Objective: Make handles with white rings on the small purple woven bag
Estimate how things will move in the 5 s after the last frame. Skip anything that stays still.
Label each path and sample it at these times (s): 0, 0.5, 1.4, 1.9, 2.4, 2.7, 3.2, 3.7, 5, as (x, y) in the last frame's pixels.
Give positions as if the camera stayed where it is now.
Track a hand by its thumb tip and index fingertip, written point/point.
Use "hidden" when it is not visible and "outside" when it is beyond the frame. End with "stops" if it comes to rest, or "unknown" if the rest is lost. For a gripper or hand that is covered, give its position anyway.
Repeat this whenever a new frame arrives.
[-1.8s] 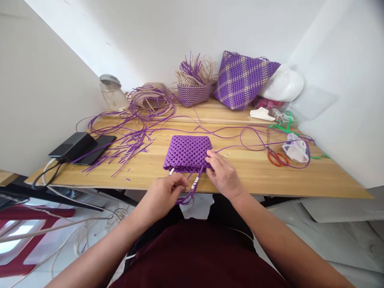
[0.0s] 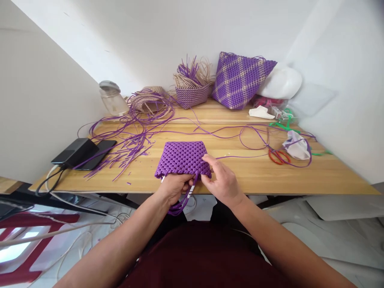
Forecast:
small purple woven bag: (183, 159) (183, 158) (182, 159) (182, 161) (182, 160) (182, 160) (182, 160) (182, 160) (190, 163)
purple plastic weaving strip: (239, 158) (244, 158) (247, 160) (252, 162) (251, 160) (250, 161) (251, 160) (252, 160) (222, 144)
left hand: (197, 175)/(192, 179) (195, 173)/(189, 178) (197, 173)/(189, 176) (197, 174)/(192, 176) (197, 175)/(193, 177) (198, 174)/(191, 175) (200, 176)/(193, 177) (195, 165)/(194, 166) (196, 167)/(194, 157)
right hand: (208, 172)/(203, 158) (209, 172)/(200, 160) (209, 172)/(199, 164) (210, 172)/(198, 163) (210, 172)/(198, 163) (210, 172)/(198, 162) (211, 171)/(198, 161) (211, 173)/(198, 161) (228, 134)/(232, 138)

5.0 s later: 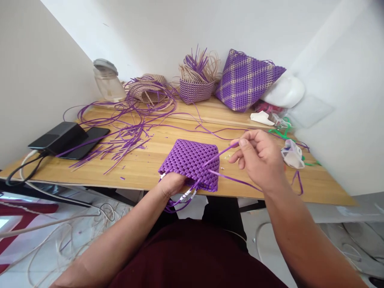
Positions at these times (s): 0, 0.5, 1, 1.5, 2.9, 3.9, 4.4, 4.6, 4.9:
small purple woven bag: (192, 163) (190, 162) (199, 172) (195, 175) (177, 155) (174, 155) (175, 148) (177, 154) (177, 154)
purple plastic weaving strip: (231, 147) (280, 130) (260, 152) (241, 173) (261, 118) hidden outside outside outside
left hand: (198, 168)/(196, 157) (196, 172)/(194, 162) (203, 172)/(203, 166) (203, 177)/(202, 173) (195, 156)/(192, 157) (195, 152)/(188, 160) (191, 136)/(193, 135) (196, 131)/(194, 136) (216, 95)/(211, 107)
right hand: (240, 138)/(243, 142) (335, 111)/(315, 128) unknown

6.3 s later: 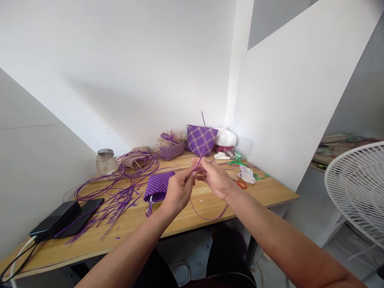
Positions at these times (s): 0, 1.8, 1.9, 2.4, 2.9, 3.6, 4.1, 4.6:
small purple woven bag: (159, 186) (174, 187) (175, 186) (174, 185) (174, 183) stops
purple plastic weaving strip: (199, 162) hidden hidden hidden (206, 210) (208, 208) (209, 209) (208, 211)
left hand: (196, 172)/(201, 176) (186, 183)/(186, 181) (186, 182)/(186, 180) (181, 187)/(185, 181) (183, 196)/(184, 192) (187, 189)/(187, 183) (187, 193)/(186, 190) (185, 195)/(184, 192)

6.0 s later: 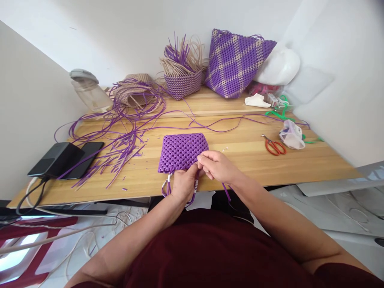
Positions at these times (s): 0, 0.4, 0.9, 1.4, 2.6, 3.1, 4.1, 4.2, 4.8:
small purple woven bag: (183, 152) (182, 152) (183, 153) (184, 153) (176, 148) (172, 142) (173, 141) (174, 141) (177, 143)
purple plastic weaving strip: (226, 192) (225, 195) (223, 196) (221, 196) (214, 168) (213, 172) stops
purple plastic weaving strip: (228, 118) (228, 118) (228, 118) (228, 118) (228, 118) (228, 118) (238, 120) (235, 115) (227, 118)
left hand: (199, 163)/(195, 171) (199, 161)/(197, 164) (196, 161)/(195, 161) (195, 161)/(195, 162) (192, 158)/(189, 156) (187, 148)/(184, 147) (190, 146)/(190, 150) (190, 147)/(190, 150) (194, 150)/(192, 151)
right hand: (196, 157)/(200, 167) (200, 162)/(201, 171) (204, 164)/(208, 174) (206, 168)/(211, 175) (220, 176)/(226, 183) (237, 142)/(240, 147) (252, 83)/(252, 88) (282, 47)/(281, 52) (213, 127)/(214, 124)

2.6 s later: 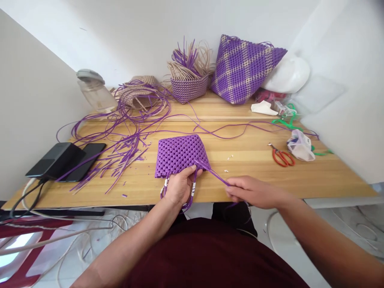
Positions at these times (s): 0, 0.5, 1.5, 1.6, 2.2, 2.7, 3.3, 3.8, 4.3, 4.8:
small purple woven bag: (181, 155) (177, 148) (179, 147) (180, 147) (181, 149) (184, 151) (186, 150) stops
purple plastic weaving strip: (222, 180) (212, 193) stops
purple plastic weaving strip: (234, 125) (234, 125) (247, 129) (244, 123) (234, 125) (266, 14) (211, 125) (241, 128) (248, 137) (225, 108)
left hand: (197, 166)/(194, 164) (192, 155)/(189, 153) (195, 153)/(196, 157) (195, 154)/(196, 157) (199, 158)/(197, 158) (200, 160)/(199, 160) (203, 160)/(203, 164) (201, 168)/(200, 166) (198, 167)/(196, 167) (199, 165)/(197, 169)
right hand: (227, 188)/(233, 196) (245, 151)/(247, 157) (266, 91)/(265, 97) (301, 55)/(299, 61) (219, 133)/(219, 130) (282, 48)/(277, 56) (222, 122)/(224, 124) (257, 136)/(254, 143) (262, 110)/(260, 111) (209, 109)/(209, 108)

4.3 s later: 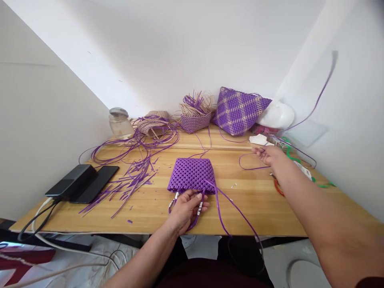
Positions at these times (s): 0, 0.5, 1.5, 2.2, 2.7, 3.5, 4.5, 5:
purple plastic weaving strip: (249, 166) (226, 140) (265, 97) (220, 145) (192, 168) (184, 174) (179, 182) (216, 131)
left hand: (204, 194)/(201, 194) (205, 192)/(202, 196) (206, 195)/(206, 194) (199, 120)/(208, 141) (162, 164)/(154, 172) (135, 171)/(130, 169) (123, 174)/(118, 177) (143, 186)/(147, 189)
right hand: (259, 144)/(257, 145) (212, 140)/(212, 139) (240, 84)/(240, 87) (220, 139)/(219, 144) (226, 172)/(225, 178) (244, 176)/(242, 181) (240, 190)/(234, 193) (234, 140)/(229, 143)

